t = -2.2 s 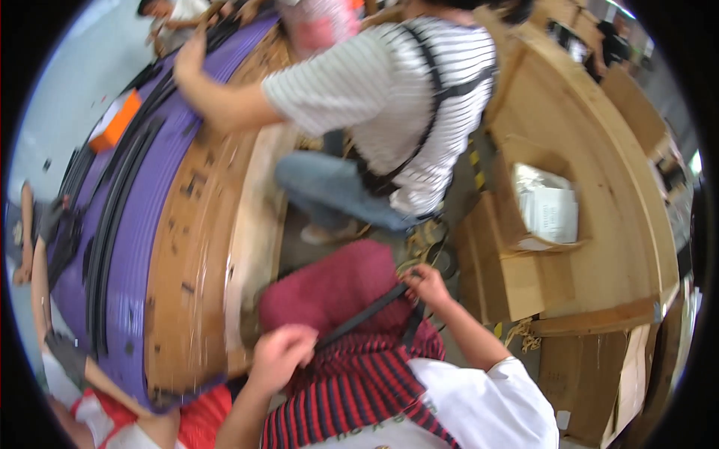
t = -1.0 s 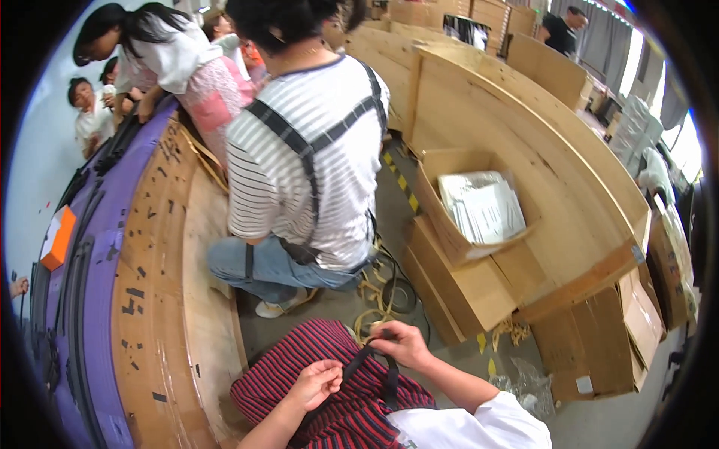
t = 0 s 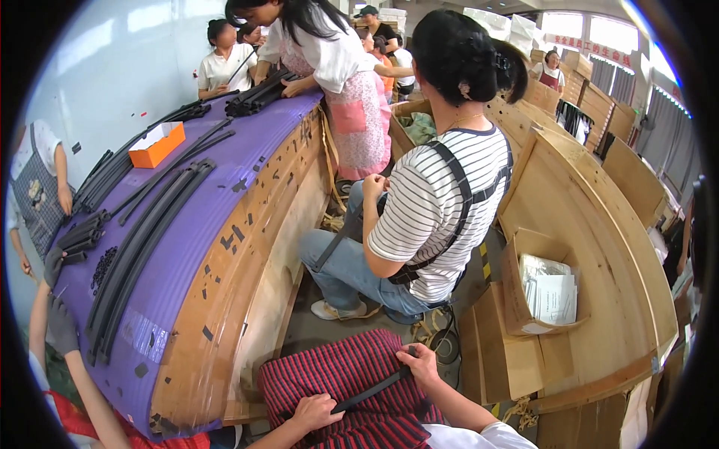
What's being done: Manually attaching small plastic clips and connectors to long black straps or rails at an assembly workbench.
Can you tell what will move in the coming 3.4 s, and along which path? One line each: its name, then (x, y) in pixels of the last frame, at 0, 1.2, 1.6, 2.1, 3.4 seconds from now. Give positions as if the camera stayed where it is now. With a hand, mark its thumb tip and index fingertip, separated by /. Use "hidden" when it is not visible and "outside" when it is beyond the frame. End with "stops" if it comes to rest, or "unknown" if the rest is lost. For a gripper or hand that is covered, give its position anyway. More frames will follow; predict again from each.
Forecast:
long black rail: (339, 407) (323, 413) (333, 412) (335, 405) (324, 400)
black tape strip with yellow backing: (408, 350) (409, 350) (412, 355) (404, 355) (421, 361)
left hand: (343, 415)/(328, 410) (192, 390)/(202, 380) (140, 297)/(145, 282) (197, 422)/(193, 405) (375, 392)/(378, 376)
right hand: (396, 354)/(401, 349) (400, 354)/(404, 347) (402, 360)/(407, 354) (393, 358)/(400, 352) (410, 363)/(414, 358)

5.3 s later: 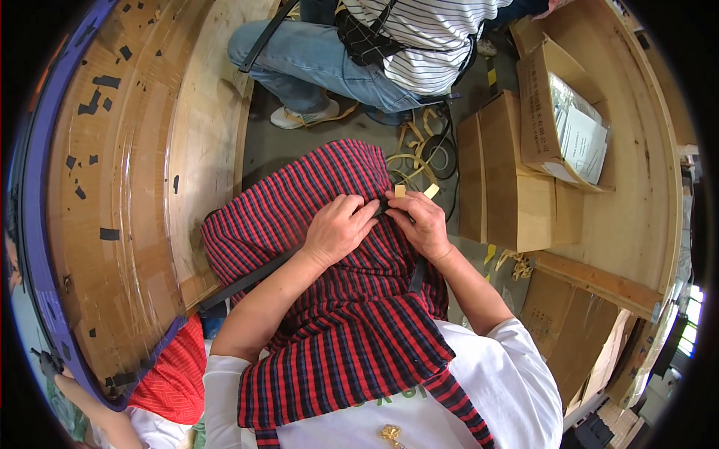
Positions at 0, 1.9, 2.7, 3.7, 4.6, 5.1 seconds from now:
black tape strip with yellow backing: (401, 196) (410, 202) (412, 201) (406, 235) (404, 265) (413, 259)
right hand: (392, 212)/(396, 202) (394, 205)/(397, 201) (398, 204)/(399, 199) (411, 268)/(396, 244) (404, 287)/(393, 239) (411, 269)/(403, 280)

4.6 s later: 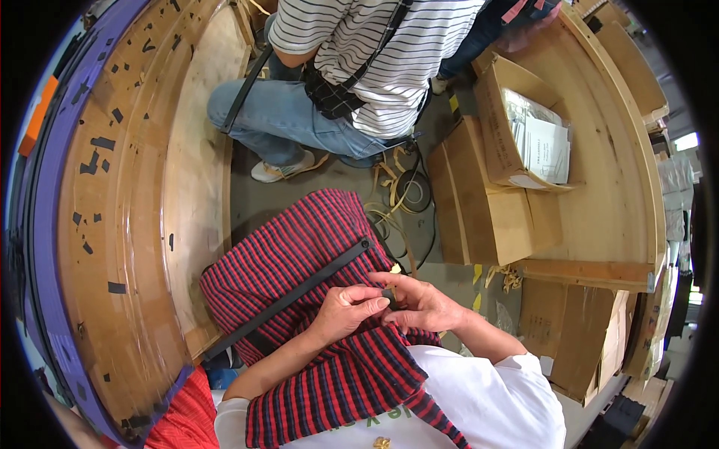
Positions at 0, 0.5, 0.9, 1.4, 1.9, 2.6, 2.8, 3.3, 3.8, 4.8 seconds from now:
long black rail: (290, 299) (278, 306) (286, 301) (286, 301) (286, 292) (311, 286) (311, 286) (349, 256) (274, 306) (271, 313)
black tape strip with yellow backing: (389, 296) (397, 290) (382, 286) (381, 275) (371, 260) (367, 248) (367, 246) (367, 246) (365, 246) (372, 249)
left hand: (385, 302)/(387, 299) (349, 281)/(348, 270) (369, 287)/(367, 279) (371, 274)/(368, 272) (363, 253)/(358, 251) (358, 237)/(356, 237) (359, 236)/(356, 237) (361, 235)/(356, 235) (360, 242)/(356, 237) (371, 258)/(356, 243)
right hand: (391, 316)/(375, 274) (396, 300)/(391, 311) (387, 293)/(380, 304) (378, 281)/(374, 292) (377, 266)/(372, 278) (373, 256)/(371, 270) (373, 254)/(371, 269) (373, 252)/(372, 268) (371, 251)/(370, 267) (369, 264)/(367, 259)

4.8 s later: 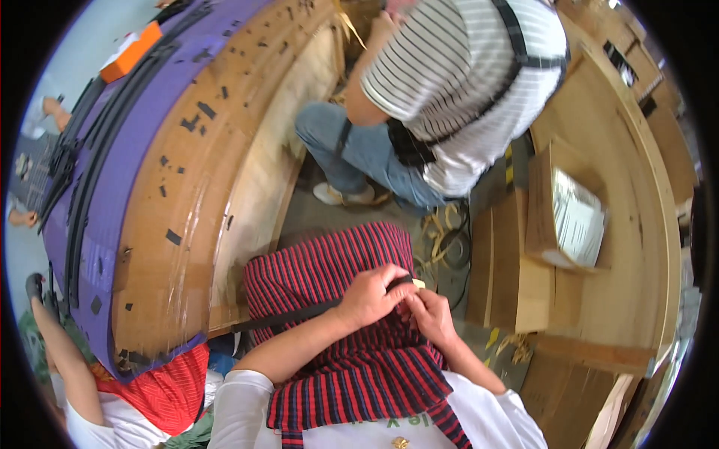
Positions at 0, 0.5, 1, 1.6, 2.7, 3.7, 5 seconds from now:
long black rail: (309, 312) (296, 317) (279, 327) (295, 327) (297, 328) (302, 327) (306, 334)
black tape strip with yellow backing: (413, 283) (406, 282) (417, 290) (413, 278) (401, 282) (396, 298) (399, 304)
left hand: (411, 289)/(402, 274) (413, 295)/(402, 274) (412, 317)/(404, 289) (412, 300)/(393, 289) (386, 306)/(375, 299) (379, 316)/(371, 308) (386, 326)/(381, 322)
right hand: (407, 295)/(405, 291) (411, 294)/(406, 283) (425, 283)/(422, 291) (424, 279)/(418, 285) (387, 293)/(390, 291) (389, 317)/(383, 296) (396, 311)/(399, 320)

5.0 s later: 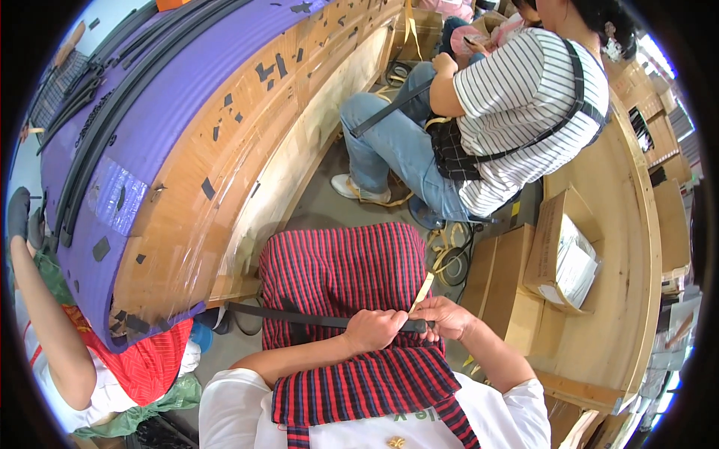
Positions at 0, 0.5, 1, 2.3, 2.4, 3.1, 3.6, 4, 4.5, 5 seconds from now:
long black rail: (318, 320) (319, 314) (334, 315) (324, 302) (309, 308) (315, 301) (331, 299) (417, 281) (415, 287) (411, 287)
black tape strip with yellow backing: (417, 305) (431, 304) (431, 298) (446, 276) (438, 276) (443, 272) (438, 279) (449, 277) (436, 292) (434, 293)
left hand: (398, 325)/(394, 321) (405, 322)/(401, 311) (351, 334)/(343, 323) (257, 292)/(274, 304) (267, 294)/(284, 302) (111, 140)/(114, 128) (94, 190)/(91, 179) (415, 283)/(411, 283) stops
right hand: (414, 311)/(414, 321) (423, 321)/(419, 303) (423, 312)/(420, 298) (441, 279)/(443, 275) (428, 280)/(431, 277) (432, 278)/(436, 272) (427, 283)/(429, 278) (438, 280)/(439, 276) (425, 295)/(427, 289) (423, 295)/(427, 287)

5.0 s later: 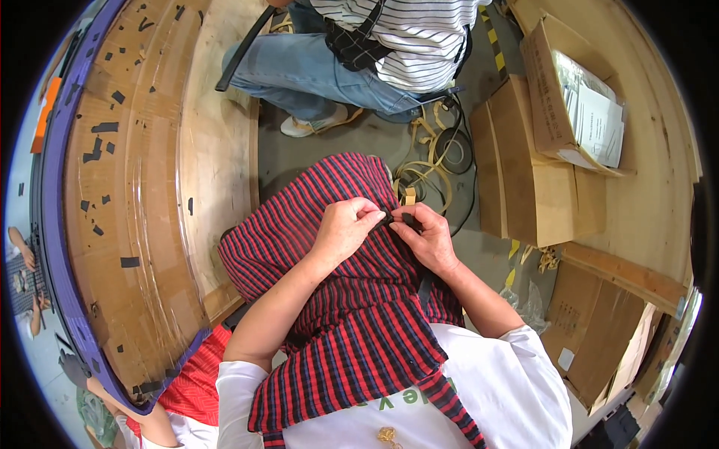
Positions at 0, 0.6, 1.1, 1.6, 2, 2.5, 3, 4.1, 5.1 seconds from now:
long black rail: (384, 217) (295, 277) (296, 277) (296, 277) (295, 277) (301, 274) (301, 274) (301, 274) (236, 313)
black tape strip with yellow backing: (409, 217) (407, 216) (411, 219) (409, 220) (410, 220) (420, 252) (418, 262) (405, 254) (414, 245)
left hand: (379, 216)/(376, 215) (383, 225)/(381, 211) (382, 225)/(379, 209) (384, 224)/(382, 209) (383, 223)/(381, 210) (402, 249)/(407, 225) (401, 268)/(405, 239) (393, 256)/(395, 244) (393, 231)/(390, 223)
right hand: (395, 225)/(397, 214) (393, 223)/(396, 214) (397, 226)/(397, 218) (397, 227)/(397, 220) (397, 227)/(397, 220) (411, 261)/(405, 249) (414, 285)/(400, 249) (403, 267)/(409, 279) (446, 279)/(453, 238)

